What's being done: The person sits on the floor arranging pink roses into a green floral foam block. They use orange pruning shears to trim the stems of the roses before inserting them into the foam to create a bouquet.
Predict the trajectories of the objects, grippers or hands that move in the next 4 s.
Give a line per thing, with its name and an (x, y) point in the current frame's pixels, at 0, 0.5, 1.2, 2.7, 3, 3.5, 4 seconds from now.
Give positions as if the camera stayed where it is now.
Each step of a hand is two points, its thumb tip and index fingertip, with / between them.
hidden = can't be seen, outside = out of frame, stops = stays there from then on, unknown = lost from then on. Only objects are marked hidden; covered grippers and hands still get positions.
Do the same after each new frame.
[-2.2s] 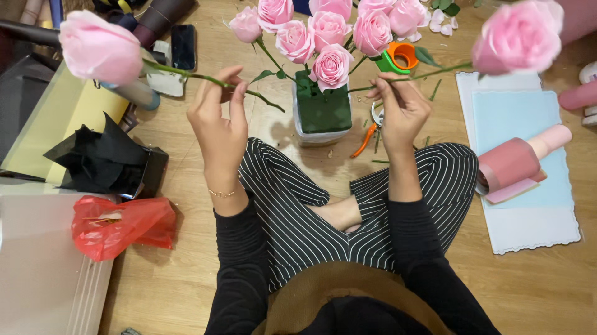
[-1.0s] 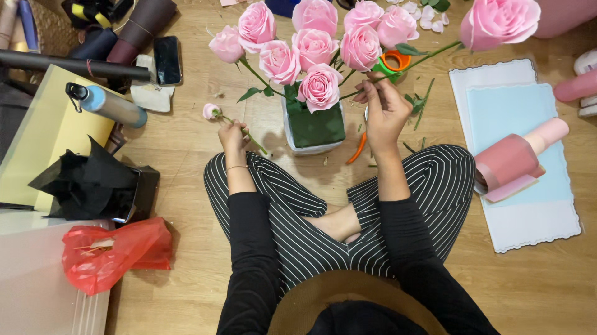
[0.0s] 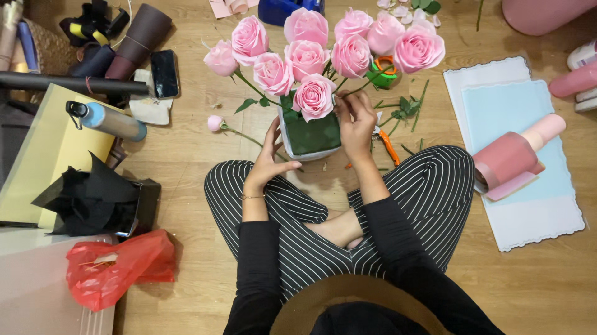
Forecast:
pink rose with stem: (417, 50) (424, 31) (407, 49) (415, 85) (407, 78) (407, 58) (396, 62)
left hand: (302, 166)/(277, 117) (317, 167)/(281, 113) (315, 170)/(279, 114) (315, 163)/(281, 115) stops

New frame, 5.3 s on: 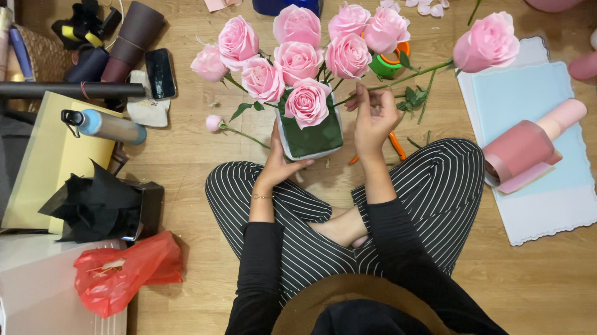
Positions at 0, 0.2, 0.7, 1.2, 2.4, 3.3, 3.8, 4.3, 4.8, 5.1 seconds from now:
pink rose with stem: (480, 47) (475, 39) (439, 41) (409, 35) (388, 59) (366, 81) (397, 68) (379, 61) (382, 73) (384, 79)
left hand: (315, 165)/(278, 117) (315, 165)/(278, 116) (315, 165)/(278, 116) (314, 165)/(278, 117) (315, 165)/(278, 118) (314, 165)/(277, 117) (313, 166)/(278, 117) (313, 164)/(278, 118) (311, 169)/(275, 114) (287, 164)/(271, 129)
right hand: (361, 85)/(361, 92) (354, 89)/(358, 93) (337, 94)/(349, 95) (333, 96)/(344, 98) (333, 97)/(338, 102) (327, 101)/(337, 96) (334, 96)/(341, 105) (329, 97)/(337, 106) (329, 101)/(336, 103) (329, 104)/(335, 101)

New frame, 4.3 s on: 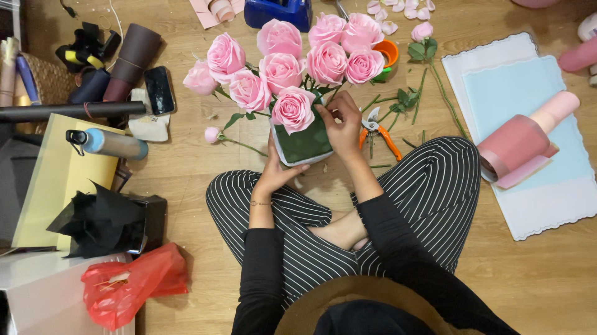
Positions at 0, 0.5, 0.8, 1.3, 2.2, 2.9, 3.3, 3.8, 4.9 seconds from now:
pink rose with stem: (214, 136) (214, 136) (214, 136) (217, 133) (125, 156) (167, 102) (164, 86) (157, 110) (88, 95)
pink rose with stem: (364, 66) (363, 78) (362, 84) (365, 89) stops
left hand: (308, 169)/(272, 127) (306, 174)/(269, 123) (284, 170)/(267, 137) (261, 146)/(260, 148) (213, 132)/(215, 134) (251, 114)/(253, 114) (255, 115)/(255, 115) (263, 119)/(261, 119) (229, 113)/(231, 115)
right hand: (318, 103)/(327, 111) (319, 107)/(325, 109) (320, 110)/(325, 106) (330, 128)/(345, 116) (359, 148)/(366, 138) (353, 149)/(360, 137) (337, 150)/(344, 129) (339, 152)/(335, 129) (312, 158)/(328, 122)

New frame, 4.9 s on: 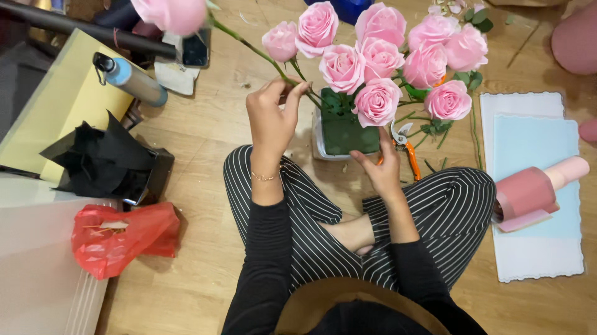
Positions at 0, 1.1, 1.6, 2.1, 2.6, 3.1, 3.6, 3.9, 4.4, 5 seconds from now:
pink rose with stem: (182, 13) (265, 25) (291, 55) (278, 28) (292, 29) (301, 27) (292, 36) (301, 53) (293, 51) (284, 48)
left hand: (303, 81)/(304, 83) (325, 94)/(326, 96) (333, 105)/(327, 107) (325, 93)/(323, 96) (325, 91)/(321, 93) (325, 91)/(320, 94) (335, 103)/(327, 107) (333, 105)/(323, 110) (332, 104)/(328, 105) (333, 106)/(329, 106)

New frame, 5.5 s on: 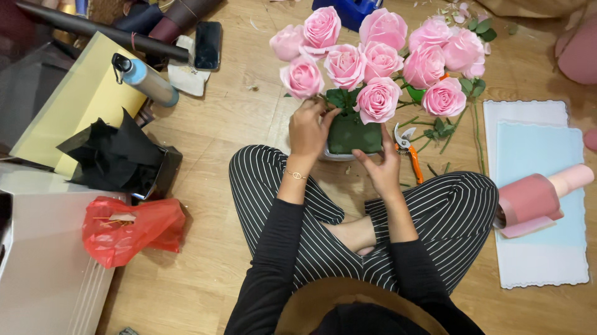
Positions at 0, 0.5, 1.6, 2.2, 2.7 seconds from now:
pink rose with stem: (303, 78) (305, 58) (311, 70) (305, 61) (303, 53)

